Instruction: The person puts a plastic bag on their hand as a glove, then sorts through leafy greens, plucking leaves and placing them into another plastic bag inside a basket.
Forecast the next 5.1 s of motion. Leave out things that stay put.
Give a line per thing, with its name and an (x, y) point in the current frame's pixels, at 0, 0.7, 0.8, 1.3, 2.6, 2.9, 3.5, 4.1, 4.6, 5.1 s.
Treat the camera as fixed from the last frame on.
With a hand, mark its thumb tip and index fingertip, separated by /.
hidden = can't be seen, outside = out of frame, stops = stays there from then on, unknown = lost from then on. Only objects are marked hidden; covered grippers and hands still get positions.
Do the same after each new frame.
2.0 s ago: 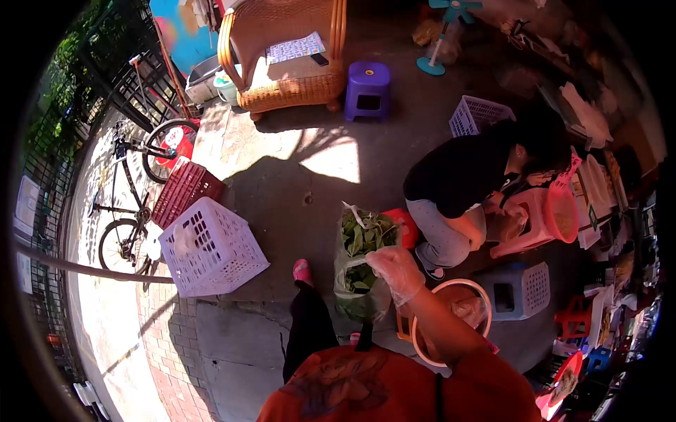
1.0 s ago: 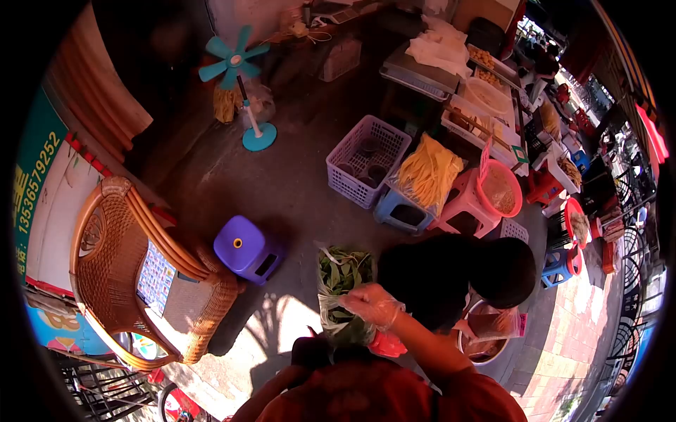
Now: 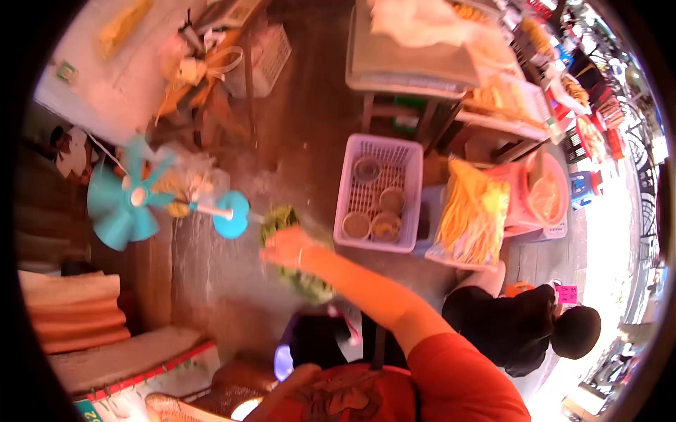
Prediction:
plastic bag of leafy greens: (294, 253) (293, 190) (287, 214) stops
purple plastic stool: (285, 357) (285, 357) (285, 357) (285, 357) (313, 284) (313, 271) stops
thin clear plastic bag: hidden hidden hidden hidden hidden (229, 223) (265, 257) (324, 211) (327, 200) (329, 225)
left hand: (317, 375)/(316, 374) (253, 270)/(251, 270) (253, 268)/(252, 266) (260, 260)/(259, 259) (256, 227)/(254, 228) (253, 213)/(250, 213) (264, 239)/(266, 227) (309, 243)/(316, 230) (311, 206)/(320, 203) (324, 249)/(329, 232)
right hand: (264, 255)/(277, 253) (325, 244)/(330, 244) (323, 237)/(328, 235) (299, 264)/(299, 255) (294, 289)/(299, 291) (298, 276)/(306, 277) (269, 251)/(270, 234) (340, 216)/(341, 215) (343, 215)/(338, 218) (358, 221)/(356, 229)

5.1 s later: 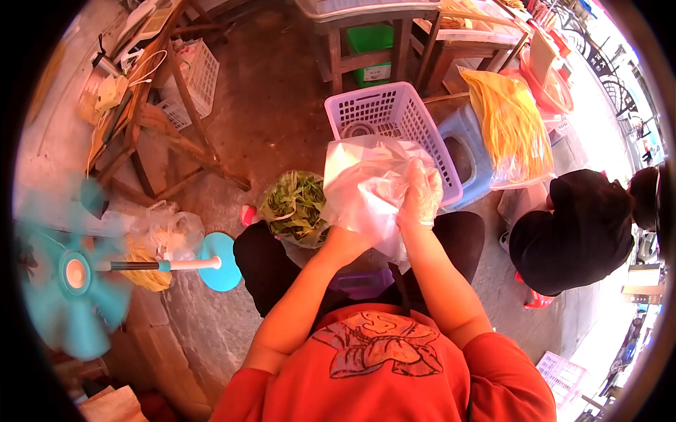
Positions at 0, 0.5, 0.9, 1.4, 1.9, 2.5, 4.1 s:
thin clear plastic bag: (375, 188) (379, 189) (377, 211) (397, 228) (388, 236) (369, 233) (364, 176)
left hand: (386, 229)/(380, 199) (355, 191)/(359, 193) (341, 198)/(356, 200) (366, 205)/(376, 211) (362, 209)/(375, 213) (359, 208)/(371, 208) (296, 160)/(296, 158)
right hand: (417, 162)/(416, 177) (405, 174)/(412, 183) (362, 214)/(376, 204) (392, 213)/(395, 211) (379, 218)/(378, 218) (385, 201)/(384, 207) (434, 174)/(435, 164)

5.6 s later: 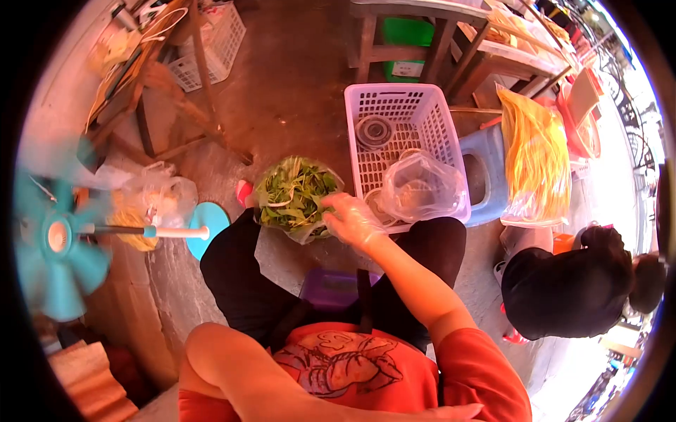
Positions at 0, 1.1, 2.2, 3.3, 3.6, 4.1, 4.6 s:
plastic bag of leafy greens: (298, 196) (312, 204) (314, 213) stops
leafy green sprig: hidden hidden (298, 199) (255, 193) (238, 219) (266, 209) (251, 192)
left hand: outside (266, 198)/(269, 201) (290, 195)/(290, 195) (209, 213)/(216, 202) (214, 212)/(221, 205) (248, 219)/(249, 223) (235, 208)/(243, 211)
right hand: (328, 216)/(327, 203) (362, 218)/(364, 216) (304, 218)/(302, 210) (284, 223)/(270, 181) (257, 231)/(246, 214) (295, 204)/(290, 197) (355, 175)/(350, 173)

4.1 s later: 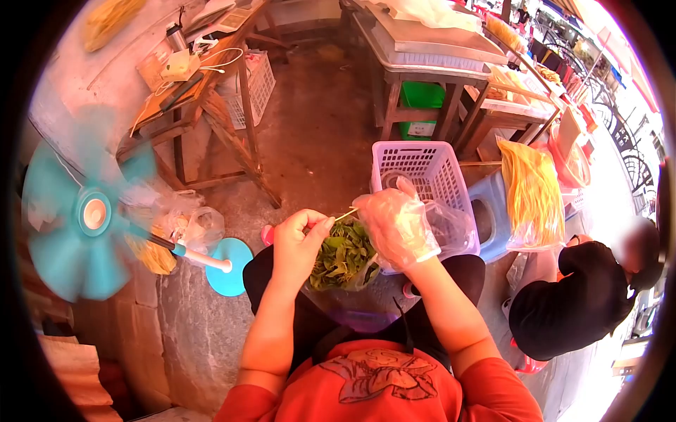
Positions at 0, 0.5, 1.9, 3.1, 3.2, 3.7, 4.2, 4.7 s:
translucent plastic bag of scraps: (190, 227) (190, 227) (190, 227) (201, 194) (209, 190) (246, 187) (250, 207) (251, 218)
leafy green sprig: (346, 214) (325, 206) hidden hidden hidden hidden hidden hidden
left hand: (332, 220)/(328, 225) (310, 217)/(317, 221) (253, 235)/(254, 235) (183, 167)/(185, 166) (187, 160)/(188, 159) (229, 162)/(232, 163) (242, 209)/(244, 212) (233, 235)/(211, 219)
right hand: (370, 211)/(366, 206) (403, 200)/(398, 199) (401, 248)/(402, 254) (380, 248)/(381, 251) (380, 246)/(381, 248) (377, 244)/(378, 246) (377, 246)/(378, 250) (378, 251)/(379, 254)

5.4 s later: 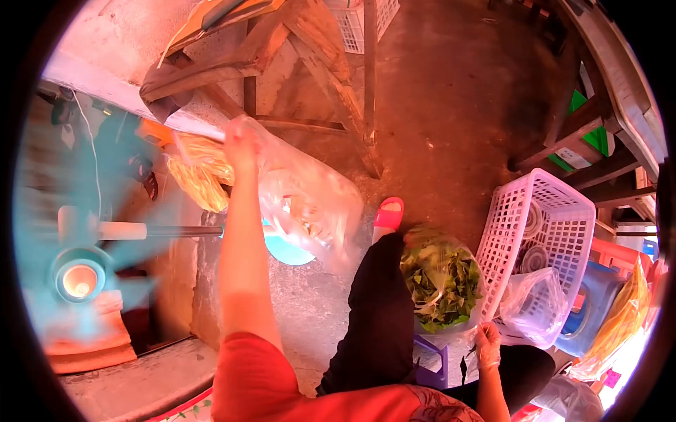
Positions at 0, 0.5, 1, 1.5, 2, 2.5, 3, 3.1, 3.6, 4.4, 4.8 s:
leafy green sprig: hidden hidden hidden hidden (463, 319) (465, 353) (457, 364) (463, 385) (453, 390) (448, 382) (460, 382)
bunch of plucked green leaves: hidden hidden hidden hidden hidden hidden hidden hidden (477, 362) (461, 364) (444, 366)
left hand: (248, 136)/(247, 130) (347, 201)/(348, 199) (422, 296)/(425, 287) (435, 284)/(438, 268) (455, 318)/(449, 315) (444, 347)/(455, 339) (444, 371)/(441, 366) (447, 381)/(444, 376) (448, 390)/(440, 387) (446, 379)/(439, 381) (453, 378)/(447, 380)
right hand: (478, 328)/(478, 332) (480, 330)/(480, 334) (509, 337)/(504, 341) (511, 347)/(506, 351) (468, 336)/(472, 321) (479, 362)/(472, 354) (495, 397)/(496, 392) (480, 399)/(477, 394) (501, 377)/(498, 368) (490, 386)/(490, 378) (475, 391)/(475, 388)

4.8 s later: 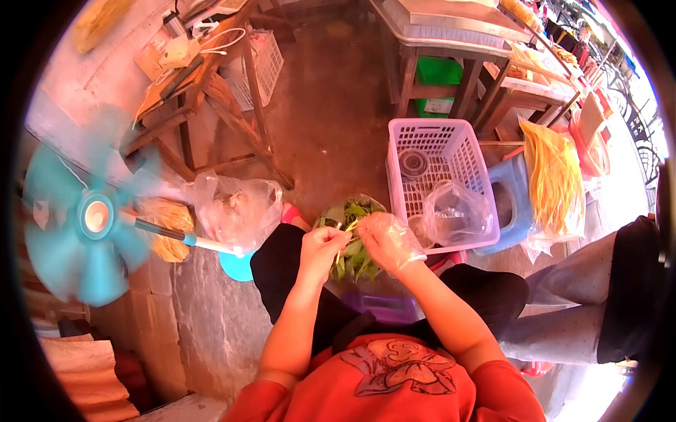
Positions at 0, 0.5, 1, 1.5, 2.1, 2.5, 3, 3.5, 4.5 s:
bunch of plucked green leaves: (364, 262) (372, 269) (445, 220) (446, 211) (450, 214) stops
leafy green sprig: hidden hidden hidden hidden (374, 206) (366, 218) (376, 229) (366, 248) (428, 226)
left hand: (347, 235)/(346, 241) (352, 225)/(350, 230) (354, 226)/(355, 226) (342, 239)/(344, 237) (317, 229)/(307, 221) (340, 227)/(340, 222) (360, 250)/(360, 250) (360, 251)/(361, 256) (350, 234)/(347, 233)
right hand: (364, 230)/(367, 231) (360, 234)/(359, 233) (462, 196)/(458, 198) (447, 193)/(450, 183) (382, 211)/(378, 211) (393, 197)/(383, 198) (409, 214)/(412, 203) (381, 248)/(377, 242) (425, 195)/(420, 198)

